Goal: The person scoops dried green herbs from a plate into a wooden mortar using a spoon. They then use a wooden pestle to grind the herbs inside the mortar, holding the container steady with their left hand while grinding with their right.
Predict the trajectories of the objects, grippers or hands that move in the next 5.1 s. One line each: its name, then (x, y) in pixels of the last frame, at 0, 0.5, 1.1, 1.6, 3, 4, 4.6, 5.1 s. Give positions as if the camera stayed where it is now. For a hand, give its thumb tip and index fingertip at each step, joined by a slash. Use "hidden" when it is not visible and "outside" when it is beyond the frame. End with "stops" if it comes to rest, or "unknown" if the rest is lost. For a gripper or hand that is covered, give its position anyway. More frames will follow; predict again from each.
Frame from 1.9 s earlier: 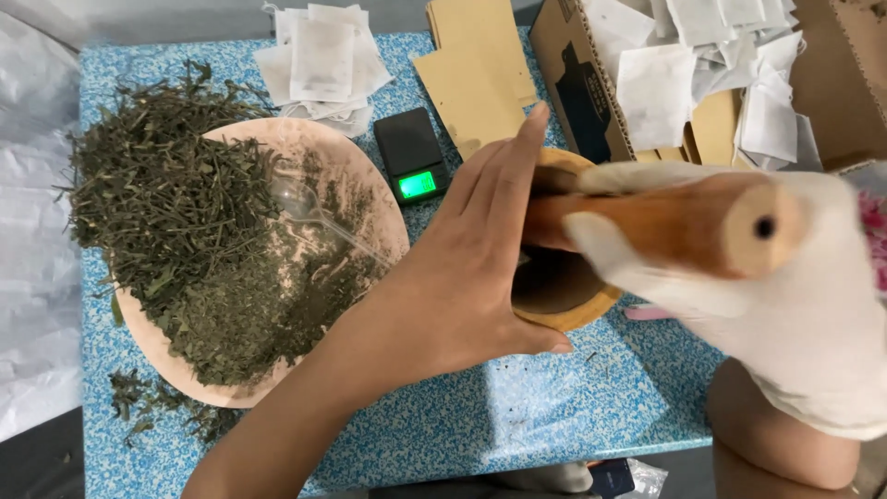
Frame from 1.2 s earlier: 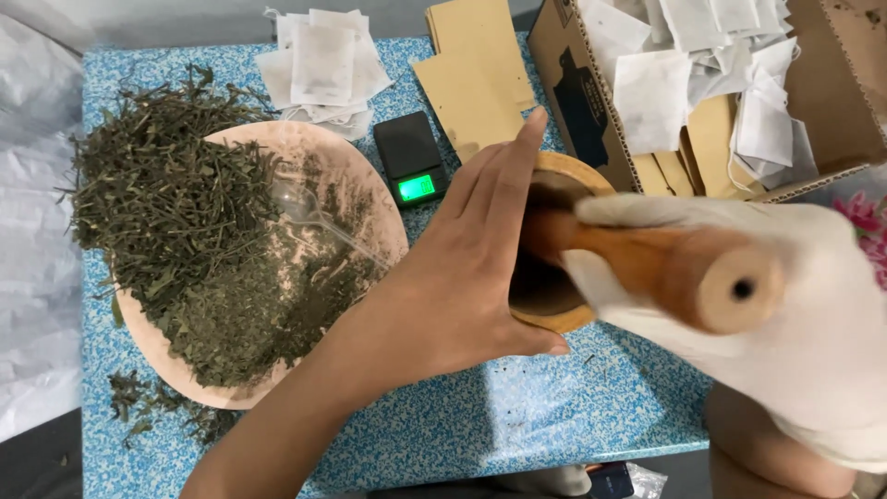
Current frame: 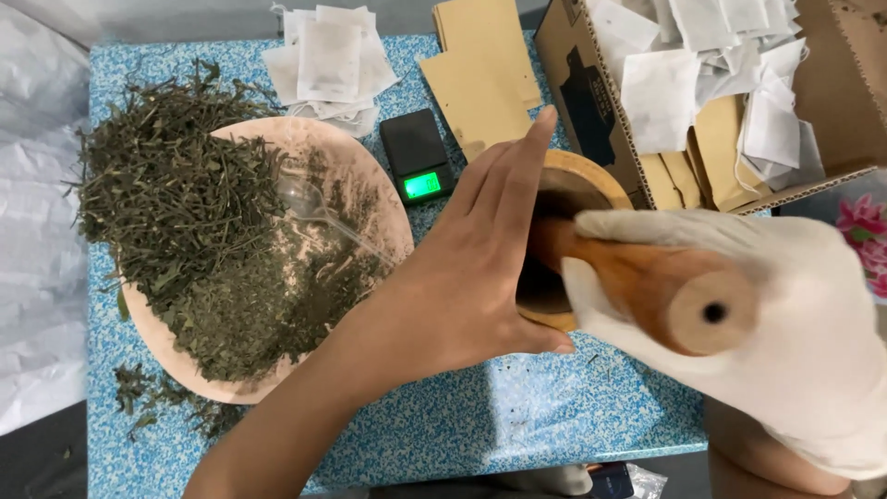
wooden pestle: (635, 280) (609, 296) (641, 261) (649, 267) (628, 240) (637, 269) (643, 266) (640, 288)
right hand: (572, 300)/(586, 225) (553, 318)/(546, 239) (579, 311)/(556, 238) (589, 280)/(597, 231) (568, 276)/(570, 212) (559, 314)/(568, 238) (573, 265)/(593, 225) (581, 327)/(580, 233)

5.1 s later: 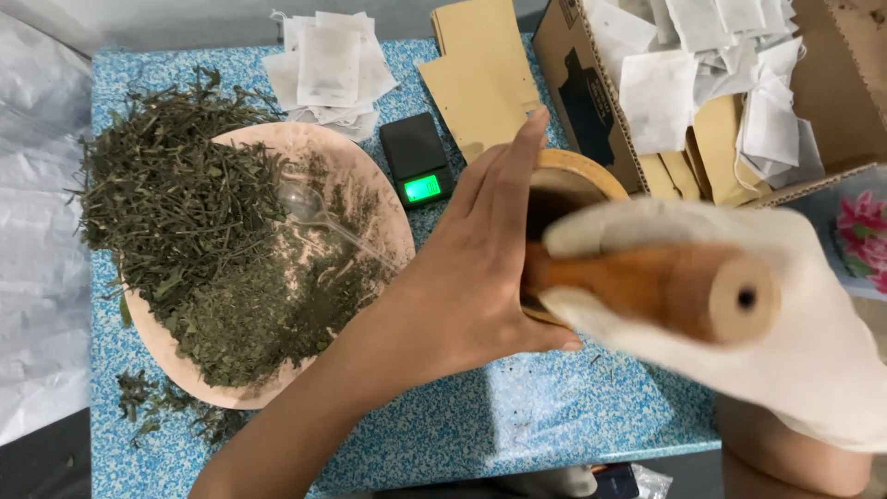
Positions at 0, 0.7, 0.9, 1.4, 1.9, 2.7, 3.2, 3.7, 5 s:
wooden pestle: (640, 284) (629, 265) (639, 255) (624, 254) (629, 230) (641, 233) (627, 233) (644, 244) (627, 268)
left hand: (581, 355)/(536, 126) (584, 352)/(538, 124) (585, 356)/(542, 124) (582, 353)/(537, 127) (582, 351)/(538, 127) (582, 354)/(538, 130) (584, 351)/(536, 126) (576, 350)/(535, 135) (581, 350)/(487, 142)
right hand: (582, 325)/(580, 230) (565, 305)/(566, 227) (573, 252)/(585, 227) (546, 277)/(554, 229) (558, 218)/(582, 199) (575, 220)/(581, 215) (552, 240)/(562, 215) (574, 231)/(577, 229) (691, 238)/(648, 307)

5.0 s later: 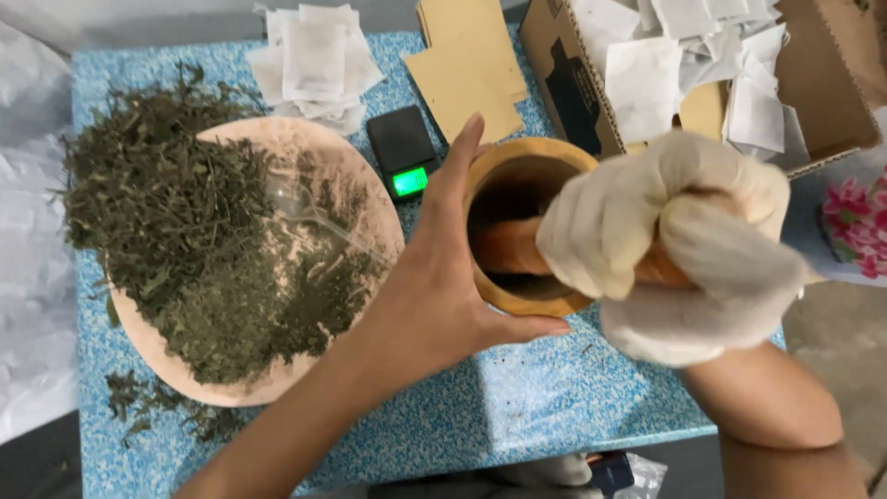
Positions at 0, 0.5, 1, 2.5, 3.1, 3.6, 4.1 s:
wooden pestle: (607, 249) (607, 236) (615, 202) (639, 235) (586, 262) (575, 242) (601, 228)
right hand: (668, 217)/(629, 288) (578, 247)/(631, 161) (570, 178)/(605, 164) (611, 196)/(638, 203) (563, 226)/(554, 275) (584, 236)/(576, 237) (582, 176)/(581, 177)

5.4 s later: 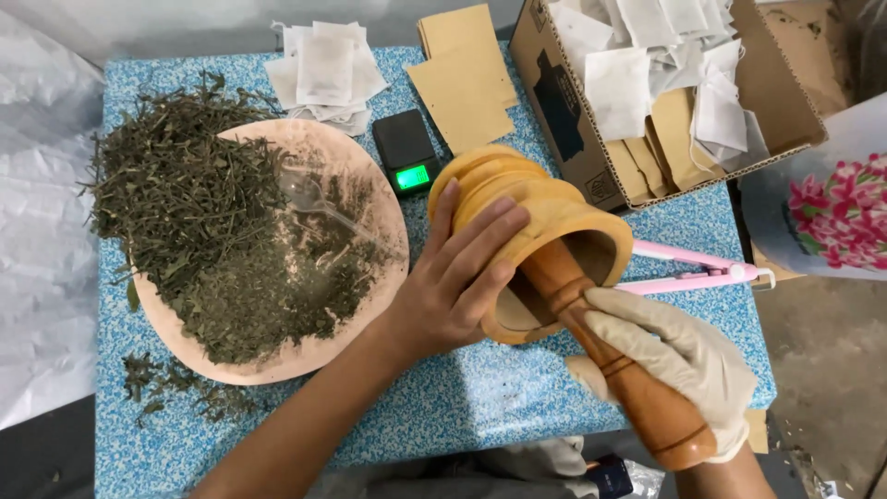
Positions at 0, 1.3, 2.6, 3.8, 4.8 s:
wooden pestle: (617, 353) (603, 162) (624, 126) (588, 184) (591, 183)
wooden mortar: (529, 243) (541, 202) (553, 205) (521, 204) (530, 206)
left hand: (508, 275)/(508, 264) (558, 302)/(502, 134) (595, 274)/(545, 110) (556, 279)/(453, 166) (567, 295)/(522, 122)
right hand: (568, 362)/(594, 308) (547, 154)/(582, 141) (618, 94)/(649, 88) (540, 190)/(544, 156) (544, 197)/(563, 165)

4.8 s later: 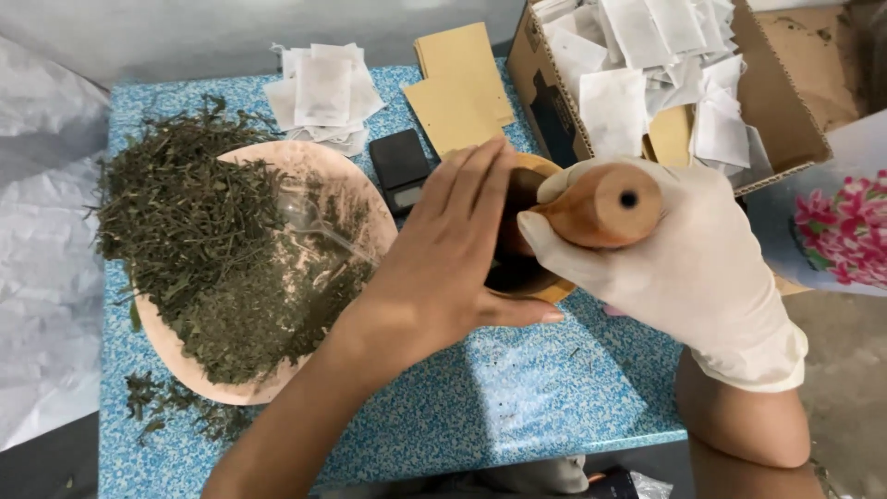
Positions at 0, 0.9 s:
left hand: (560, 322)/(512, 151) (549, 321)/(480, 156)
right hand: (532, 229)/(551, 196) (550, 228)/(572, 199)

